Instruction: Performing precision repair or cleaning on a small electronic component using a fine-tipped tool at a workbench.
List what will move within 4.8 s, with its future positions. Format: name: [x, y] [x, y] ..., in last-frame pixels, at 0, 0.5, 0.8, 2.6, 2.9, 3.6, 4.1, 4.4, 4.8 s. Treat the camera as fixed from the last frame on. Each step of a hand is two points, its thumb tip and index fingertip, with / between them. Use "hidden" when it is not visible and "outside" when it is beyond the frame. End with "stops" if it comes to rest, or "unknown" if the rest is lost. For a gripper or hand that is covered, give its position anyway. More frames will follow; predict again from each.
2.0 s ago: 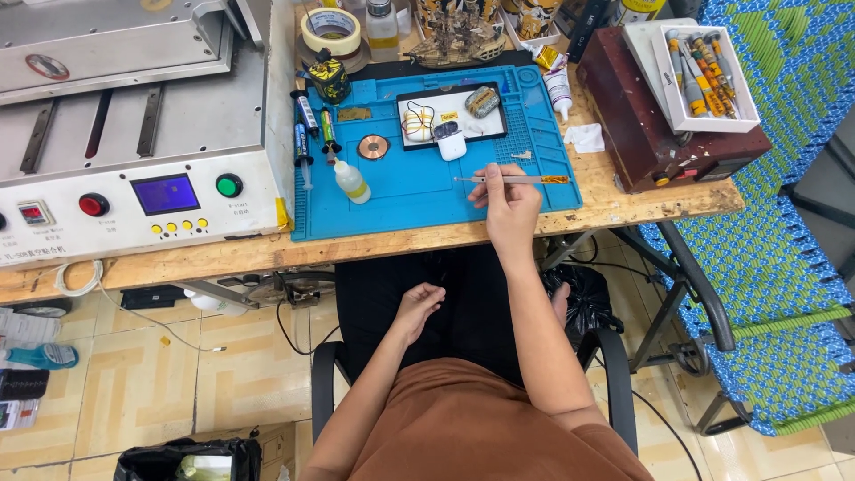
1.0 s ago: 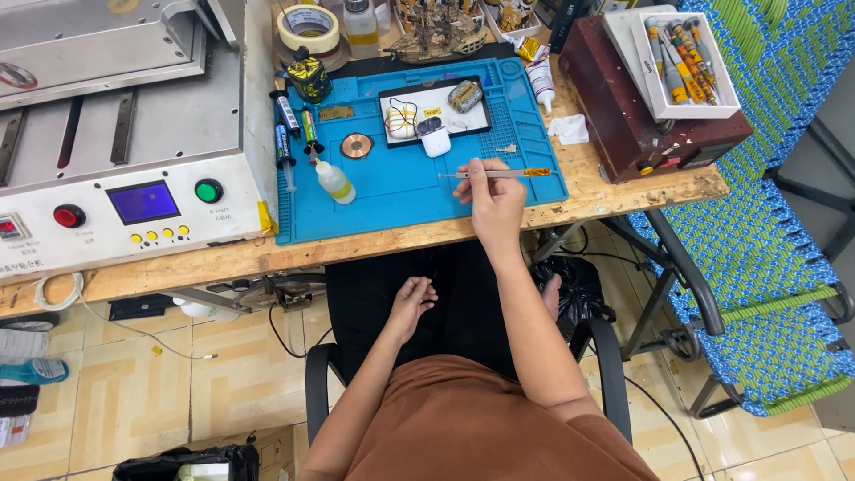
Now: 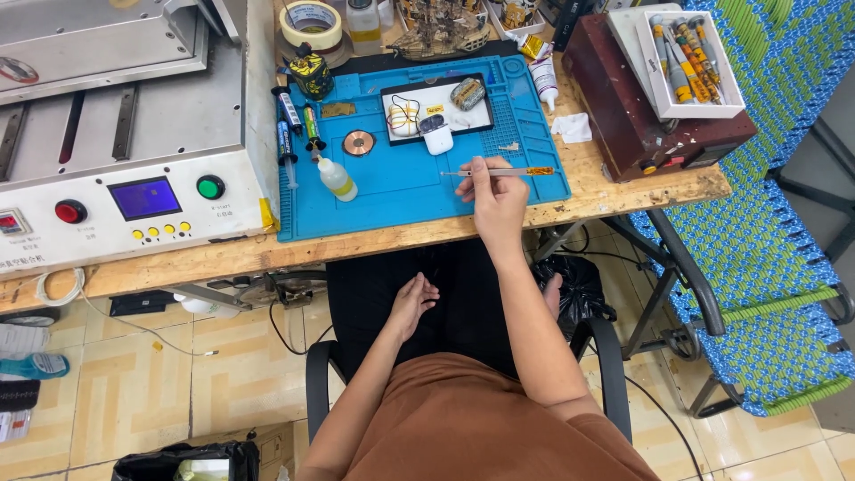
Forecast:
left hand: [421, 272]/[431, 286] [420, 275]/[427, 282] [436, 282]/[438, 283] unknown

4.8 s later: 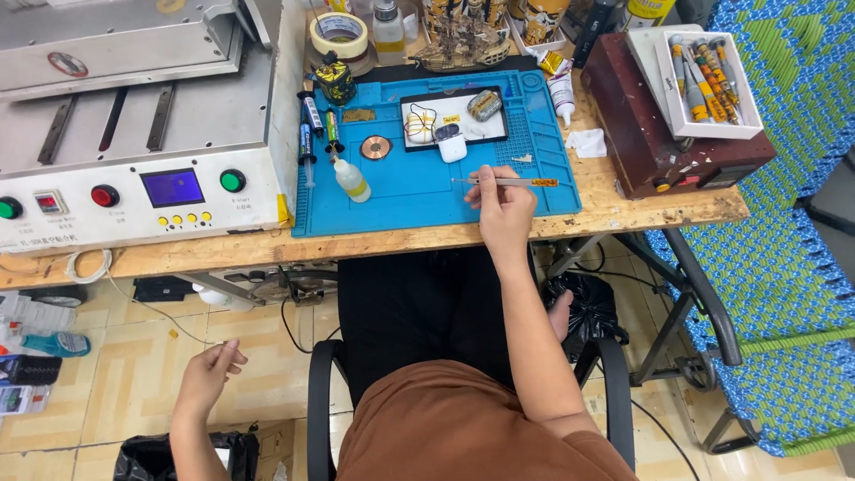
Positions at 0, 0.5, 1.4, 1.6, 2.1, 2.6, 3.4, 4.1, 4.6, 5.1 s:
left hand: [234, 341]/[244, 363] [243, 376]/[220, 374] [245, 377]/[223, 373] [228, 381]/[224, 390] [248, 379]/[192, 359] [243, 370]/[188, 355] [251, 368]/[195, 368] [241, 349]/[221, 360] [244, 335]/[235, 348] [257, 335]/[246, 339]

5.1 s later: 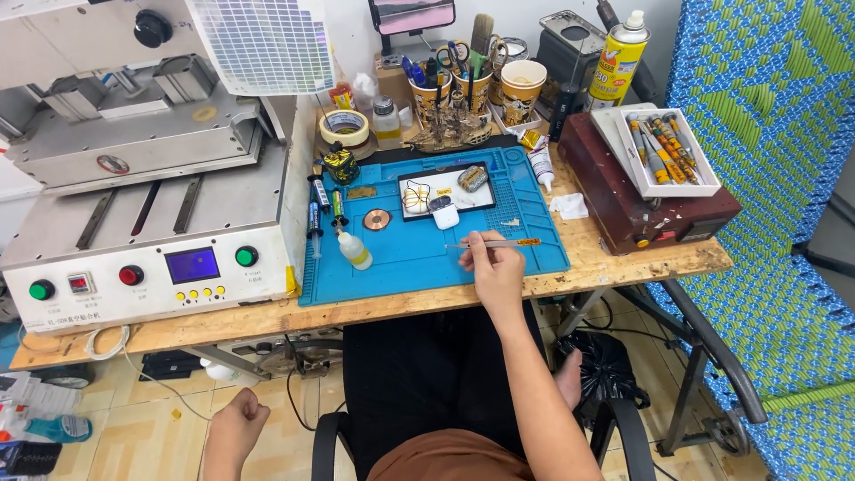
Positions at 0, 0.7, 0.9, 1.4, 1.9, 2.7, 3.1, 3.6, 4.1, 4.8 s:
small clear needle-tip squeeze bottle: [354, 250] [354, 250] [354, 250] [354, 250] [354, 250] [354, 250] [354, 250] [354, 250] [354, 250] [373, 242]
left hand: [259, 411]/[249, 417] [281, 389]/[276, 410] [274, 389]/[269, 388] [397, 361]/[379, 375] [414, 233]/[420, 223] [435, 253]/[437, 244] [434, 253]/[434, 245] [431, 252]/[434, 247] [415, 273]/[398, 257] [385, 251]/[365, 218]
right hand: [473, 234]/[461, 254] [471, 233]/[458, 256] [470, 234]/[457, 248] [474, 235]/[460, 245] [480, 234]/[467, 241] [464, 244]/[454, 249] [464, 249]/[451, 252] [461, 248]/[449, 249] [462, 248]/[457, 250] [469, 242]/[455, 249]

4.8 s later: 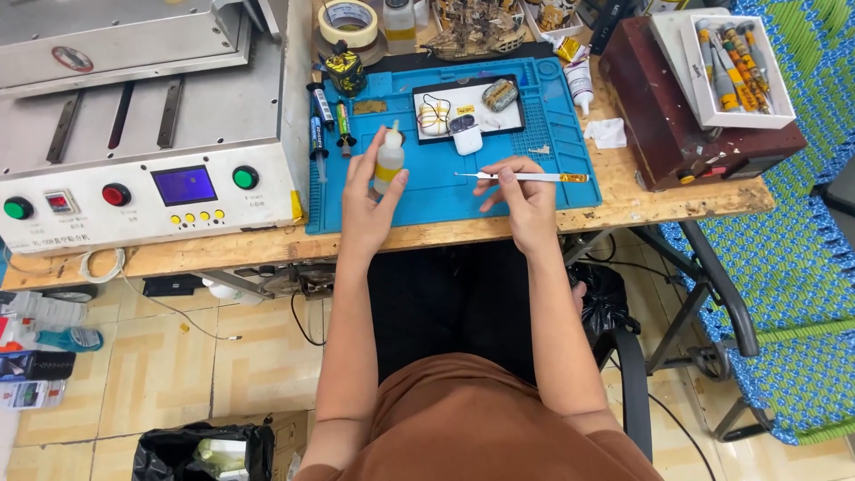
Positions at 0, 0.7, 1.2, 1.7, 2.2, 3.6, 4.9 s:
thin metal blade tool with orange tape: [526, 176] [505, 185] [501, 188] [494, 189] [493, 189] [512, 182] [561, 182]
small clear needle-tip squeeze bottle: [389, 160] [380, 174] [378, 174] [380, 177] [381, 177] [347, 168] [345, 168]
white earbud charging case with exposed dark top: [466, 135] [466, 135] [466, 135] [466, 135] [466, 135] hidden [461, 153]
left hand: [404, 172]/[381, 132] [380, 172]/[373, 155] [376, 171]/[354, 135] [379, 173]/[353, 134] [380, 174]/[357, 136] [361, 173]/[331, 154] [470, 170]/[445, 126]
right hand: [502, 165]/[484, 172] [476, 181]/[465, 179] [472, 184]/[460, 184] [466, 188]/[456, 188] [467, 187]/[456, 188] [487, 175]/[471, 179] [554, 165]/[529, 165]

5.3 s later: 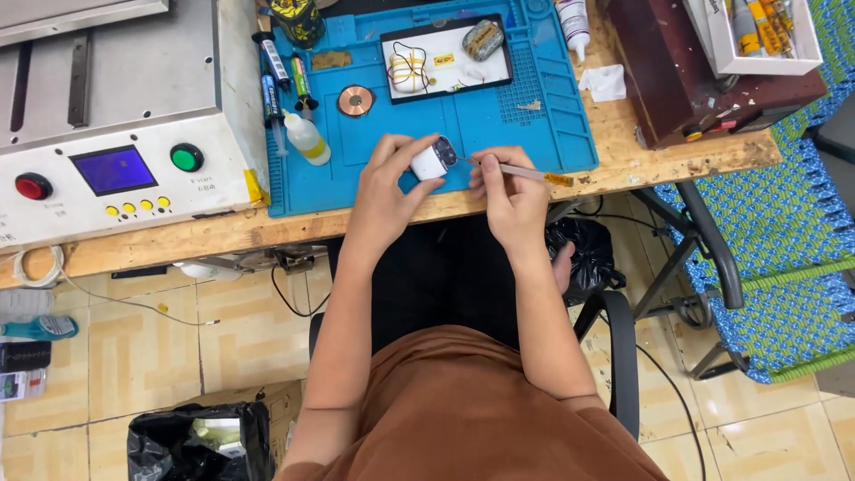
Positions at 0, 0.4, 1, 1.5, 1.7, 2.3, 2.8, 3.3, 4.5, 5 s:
thin metal blade tool with orange tape: [518, 171] [495, 180] [492, 181] [493, 179] [492, 180] [487, 206] [489, 203] [493, 203] [490, 209] [490, 212]
right hand: [490, 153]/[476, 159] [469, 161]/[463, 167] [465, 162]/[460, 167] [466, 161]/[459, 161] [466, 162]/[463, 157] [464, 188]/[456, 179] [468, 190]/[462, 176] stops

